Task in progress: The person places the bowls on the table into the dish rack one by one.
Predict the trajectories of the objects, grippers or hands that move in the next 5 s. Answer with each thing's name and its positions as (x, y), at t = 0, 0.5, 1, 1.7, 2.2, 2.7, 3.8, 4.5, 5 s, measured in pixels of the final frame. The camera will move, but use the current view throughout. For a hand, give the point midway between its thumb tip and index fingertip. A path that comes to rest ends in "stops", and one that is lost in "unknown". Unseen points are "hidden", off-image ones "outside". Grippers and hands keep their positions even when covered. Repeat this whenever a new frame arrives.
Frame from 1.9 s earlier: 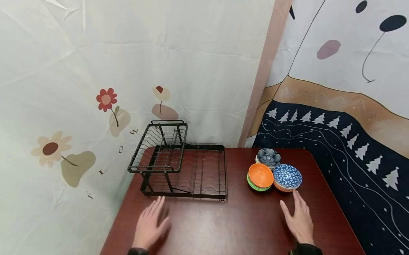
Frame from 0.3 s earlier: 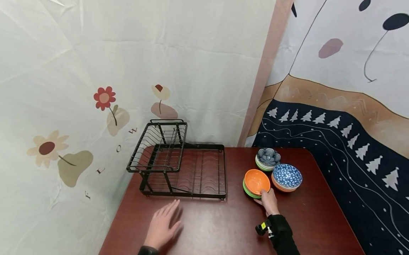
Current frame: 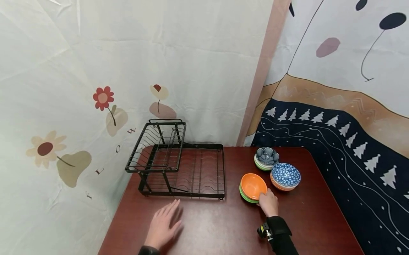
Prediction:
orange bowl: (254, 186) (249, 191) (250, 189) (257, 183) (253, 183) (229, 187) (223, 191) (209, 181) (204, 174)
left hand: (181, 213) (181, 213) (181, 212) (181, 212) (186, 207) (215, 188) (217, 191) (202, 181) (196, 173)
right hand: (266, 192) (264, 195) (265, 187) (271, 181) (267, 181) (241, 183) (232, 181) (263, 193) (269, 207)

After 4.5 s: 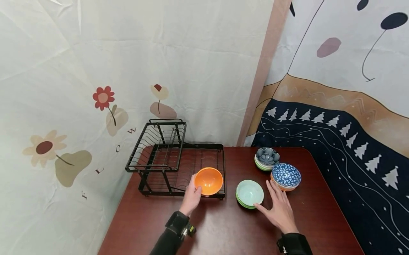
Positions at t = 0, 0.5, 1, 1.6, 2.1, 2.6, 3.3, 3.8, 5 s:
orange bowl: (209, 181) (204, 174) (207, 168) (203, 154) (196, 148) (189, 150) (191, 152) stops
left hand: (202, 181) (196, 173) (200, 167) (199, 152) (191, 147) (183, 148) (186, 150) (188, 150) (191, 147)
right hand: (263, 194) (269, 207) (269, 212) unknown

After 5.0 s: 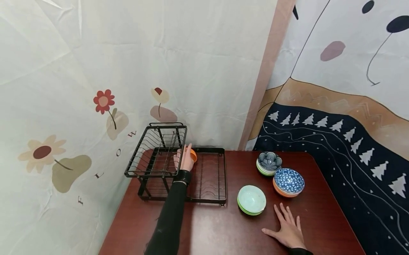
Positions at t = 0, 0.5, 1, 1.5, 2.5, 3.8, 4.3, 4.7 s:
pale mint bowl: (252, 199) (252, 199) (252, 199) (252, 199) (251, 197) (255, 193) (258, 188) (251, 187)
left hand: (191, 150) (209, 171) (197, 205) (188, 220) (187, 224) (188, 224) (188, 224) (198, 214)

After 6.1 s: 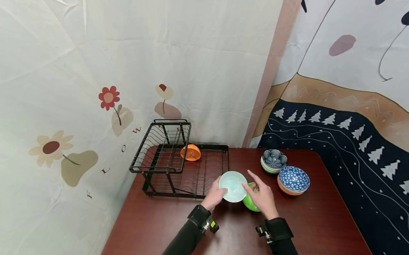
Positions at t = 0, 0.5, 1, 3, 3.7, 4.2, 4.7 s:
pale mint bowl: (233, 186) (229, 185) (226, 182) (196, 157) stops
left hand: (227, 183) (222, 181) (222, 179) (190, 157) (192, 155) unknown
right hand: (248, 178) (269, 196) (272, 211) unknown

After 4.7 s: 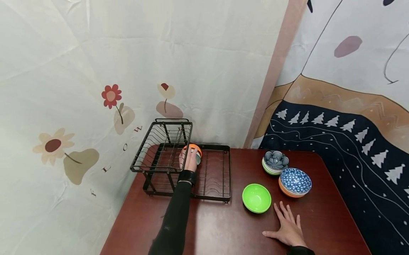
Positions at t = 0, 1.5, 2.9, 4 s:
left hand: (197, 151) (203, 201) (199, 217) (200, 217)
right hand: (272, 220) (271, 220) (276, 207) (274, 195)

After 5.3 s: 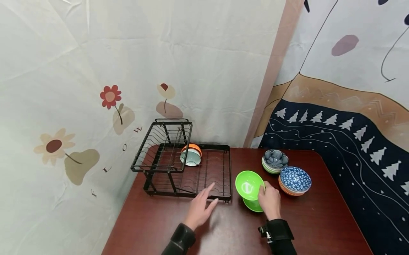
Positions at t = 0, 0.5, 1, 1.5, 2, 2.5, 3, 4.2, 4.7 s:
green bowl: (249, 185) (233, 188) (232, 190) (230, 188) (227, 187) (225, 185) (224, 185) hidden hidden
left hand: (217, 193) (228, 185) (228, 192) (225, 188) (222, 186) (220, 184) (218, 185) unknown
right hand: (264, 186) (247, 186) (246, 187) (253, 181) (267, 199) (268, 210) (268, 216) stops

